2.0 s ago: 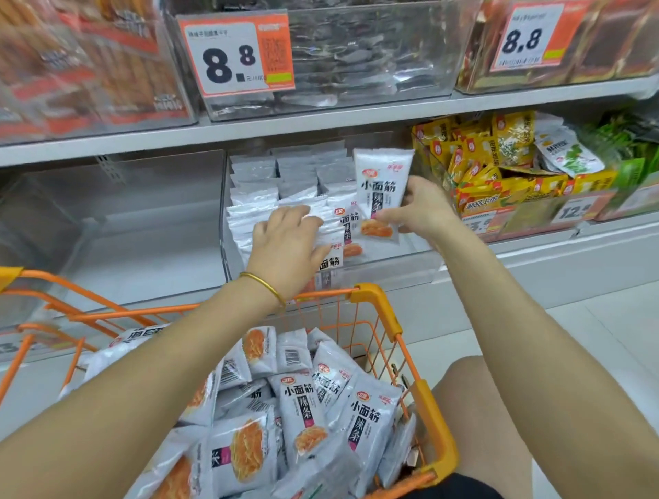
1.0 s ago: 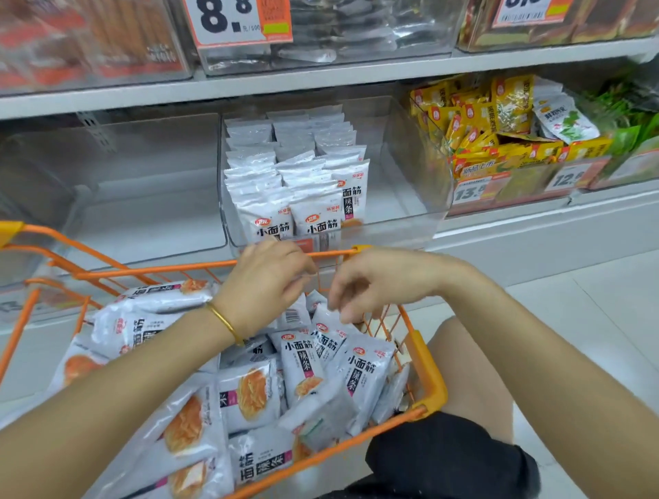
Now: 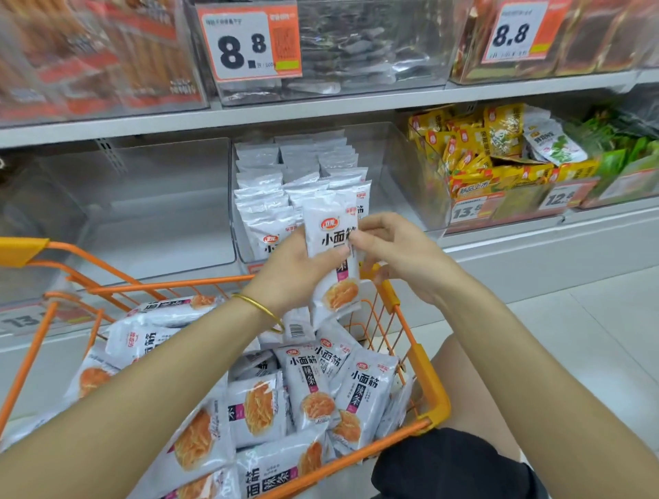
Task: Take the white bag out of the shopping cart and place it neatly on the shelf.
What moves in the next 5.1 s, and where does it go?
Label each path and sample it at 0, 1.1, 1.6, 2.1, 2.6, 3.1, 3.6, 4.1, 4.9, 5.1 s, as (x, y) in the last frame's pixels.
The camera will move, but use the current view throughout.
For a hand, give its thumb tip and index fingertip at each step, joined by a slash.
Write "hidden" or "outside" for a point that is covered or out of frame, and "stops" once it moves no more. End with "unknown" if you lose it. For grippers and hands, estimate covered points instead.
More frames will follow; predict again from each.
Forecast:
white snack bag: (334, 254) (358, 220) (359, 219) (359, 219) hidden hidden hidden hidden hidden hidden
white snack bag: (360, 398) (360, 398) (360, 409) (354, 342) (364, 222) (362, 231) stops
white snack bag: (309, 385) (309, 385) (309, 385) (309, 385) (309, 385) (309, 385) (309, 385) (330, 377) (405, 164) (374, 161)
left hand: (350, 248)/(357, 232) (312, 256)/(321, 244) (320, 316)/(328, 310) (341, 332)/(343, 315) (355, 225)/(350, 210) (317, 247)/(327, 232) (302, 278)/(312, 275) (302, 298)/(306, 296) (364, 185)/(350, 170) (358, 181)/(348, 160)
right hand: (349, 233)/(351, 232) (370, 225)/(384, 215) (354, 389)/(354, 357) (356, 313)/(337, 283) (372, 222)/(367, 213) (372, 233)/(379, 232) (370, 235)/(375, 223) (314, 368)/(338, 362) (398, 166)/(405, 159) (373, 164)/(379, 154)

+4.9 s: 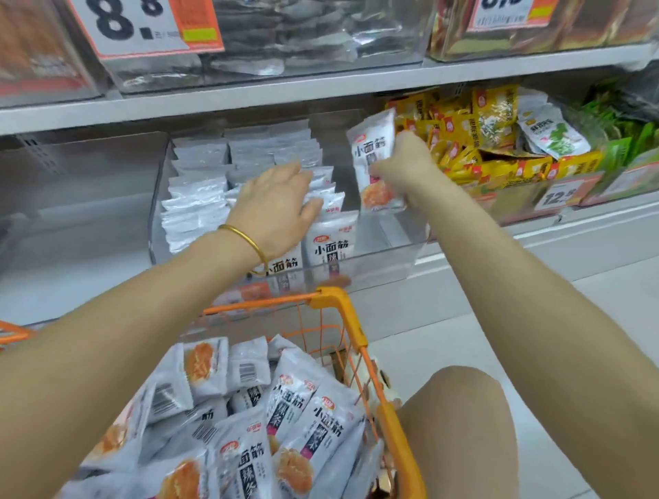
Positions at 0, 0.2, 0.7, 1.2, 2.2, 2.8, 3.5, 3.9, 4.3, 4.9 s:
white snack bag: (375, 165) (342, 158) (330, 148) (331, 157) (335, 148) (328, 150) (328, 150) (328, 150) (328, 150) hidden
white snack bag: (288, 396) (288, 396) (288, 396) (288, 396) (288, 396) (288, 396) (291, 390) (300, 355) (330, 230) (343, 155)
left hand: (323, 194)/(308, 173) (319, 186)/(308, 159) (318, 190)/(309, 161) (312, 200)/(301, 174) (314, 194)/(307, 172) (265, 319)/(271, 316) (248, 348)/(261, 341) (286, 352)/(285, 324) (320, 188)/(318, 196) (343, 197)/(334, 168)
right hand: (370, 165)/(379, 155) (344, 161)/(351, 148) (342, 158)/(345, 146) (338, 156)/(344, 150) (333, 147)/(355, 135) (313, 206)/(299, 199) (293, 383)/(302, 376) (302, 327)/(299, 327) (326, 247)/(322, 239) (345, 155)/(355, 149)

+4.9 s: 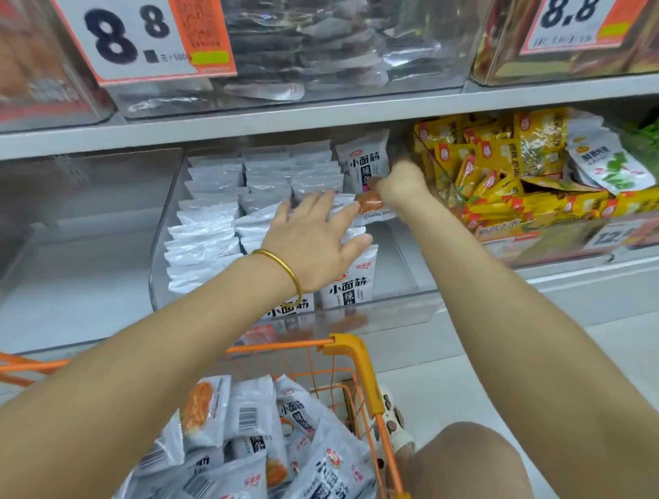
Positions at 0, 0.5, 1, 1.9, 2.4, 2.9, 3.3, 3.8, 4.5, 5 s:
white snack bag: (367, 177) (359, 172) (359, 173) (357, 187) (357, 187) (357, 187) hidden hidden hidden hidden
white snack bag: (332, 468) (332, 468) (332, 468) (323, 472) (323, 390) (415, 214) (362, 183) (358, 180) (357, 188) (357, 188)
left hand: (364, 231)/(356, 196) (360, 233)/(357, 197) (362, 233)/(355, 197) (259, 434)/(266, 425) (312, 458)/(300, 423) (364, 221)/(363, 241) (353, 230)/(346, 200) (353, 234)/(349, 201) (272, 411)/(282, 387) (239, 441)/(259, 426)
right hand: (369, 179)/(380, 172) (369, 194)/(378, 185) (366, 191)/(377, 185) (336, 467)/(334, 459) (305, 392)/(307, 383) (405, 223)/(396, 216) (367, 199)/(380, 187) (363, 209)/(387, 185) (320, 448)/(316, 446) (321, 432)/(312, 424)

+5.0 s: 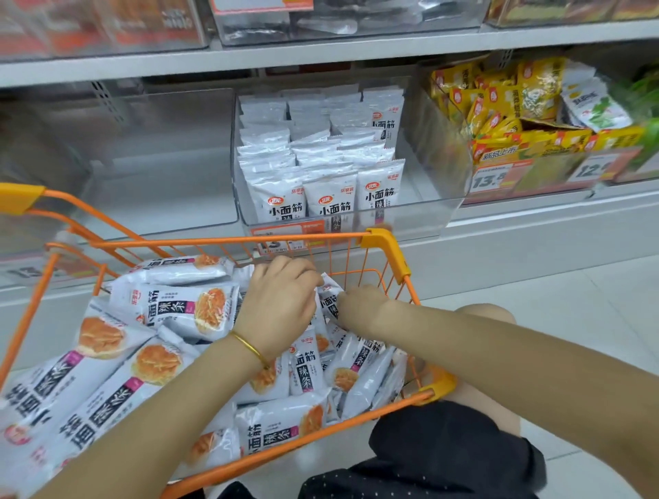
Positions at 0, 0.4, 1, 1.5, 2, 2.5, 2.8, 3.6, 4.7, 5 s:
white snack bag: (356, 360) (357, 293) (438, 105) (386, 137) (386, 130) (394, 125) (394, 125) (394, 125) hidden hidden
white snack bag: (369, 383) (369, 383) (369, 383) (369, 383) (369, 383) (369, 383) (364, 386) (382, 213) (392, 136) (396, 132)
left hand: (308, 292)/(316, 291) (349, 307)/(346, 275) (386, 129)/(374, 113) (379, 153)/(375, 128) (380, 150)/(375, 129) (332, 230)/(335, 224) (317, 265)/(324, 267) (374, 223)/(375, 215) (382, 154)/(376, 131) (370, 162)/(360, 156)
right hand: (354, 315)/(344, 315) (355, 272)/(377, 263) (434, 128)/(440, 116) (388, 153)/(394, 145) (390, 153)/(399, 146) (370, 267)/(359, 264) (382, 352)/(366, 342) (391, 191)/(385, 191) (390, 159)/(397, 149) (411, 158)/(415, 145)

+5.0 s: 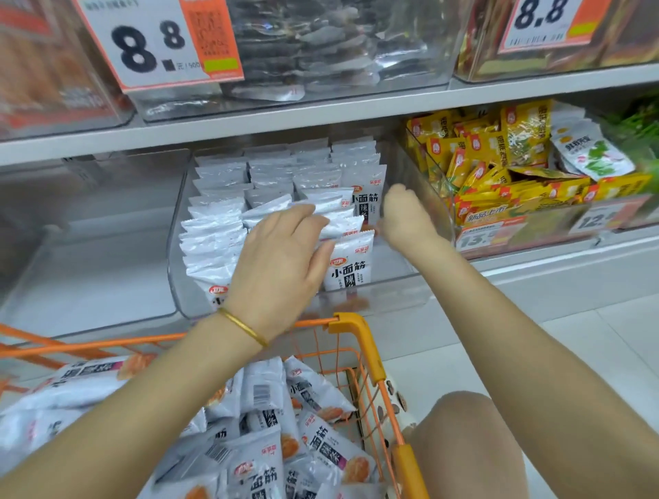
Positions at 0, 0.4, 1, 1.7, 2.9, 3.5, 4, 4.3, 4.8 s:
white snack bag: outside outside (299, 445) (383, 188) (365, 202) (365, 202) (365, 202) (365, 202) hidden
white snack bag: (333, 449) (333, 449) (333, 449) (333, 449) (333, 449) (353, 479) (330, 436) (355, 343) (382, 196)
left hand: (329, 241)/(322, 227) (262, 373)/(272, 370) (313, 404)/(291, 393) (347, 242)/(342, 204) (265, 382)/(267, 383) (268, 385)/(281, 374) (306, 365)/(298, 360) (334, 266)/(326, 274) (353, 244)/(344, 202)
right hand: (389, 215)/(393, 199) (329, 442)/(327, 444) (321, 378)/(321, 374) (391, 196)/(402, 184) (315, 414)/(326, 416) (322, 477)/(338, 442) (312, 432)/(319, 416) (354, 369)/(341, 338) (389, 218)/(397, 204)

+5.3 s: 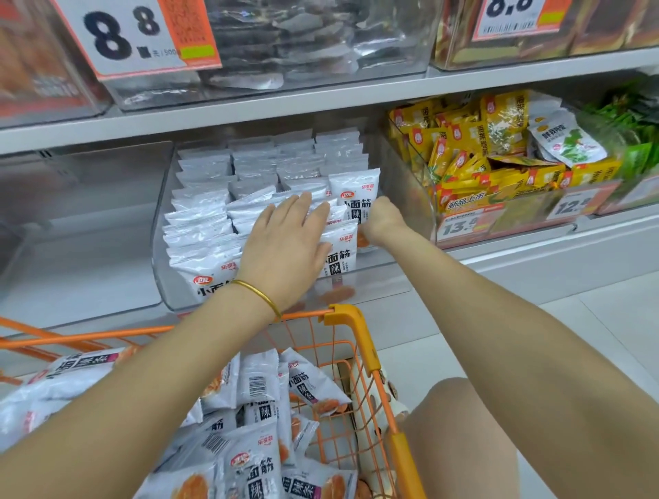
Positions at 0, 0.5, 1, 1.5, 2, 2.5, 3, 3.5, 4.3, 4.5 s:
white snack bag: (355, 203) (343, 213) (343, 213) (343, 213) (343, 213) hidden hidden hidden hidden hidden
white snack bag: (312, 384) (312, 384) (308, 394) (357, 303) (369, 197) (360, 213) (354, 219) (354, 219) hidden hidden
white snack bag: hidden hidden hidden (284, 408) (284, 408) (284, 408) (284, 408) (316, 339) (388, 187) (379, 199)
left hand: (325, 241)/(321, 202) (278, 334)/(282, 315) (250, 363)/(256, 357) (278, 294)/(284, 268) (319, 248)/(326, 213) (309, 258)/(322, 221) (252, 343)/(256, 343) (253, 351)/(261, 344) (354, 176)/(335, 145) (338, 230)/(334, 189)
right hand: (359, 225)/(368, 213) (355, 245)/(350, 233) (304, 412)/(304, 390) (349, 309)/(372, 288) (373, 212)/(388, 187) (371, 224)/(383, 207) (300, 321)/(294, 321) (285, 391)/(285, 394) (377, 189)/(391, 150) (375, 196)/(389, 170)

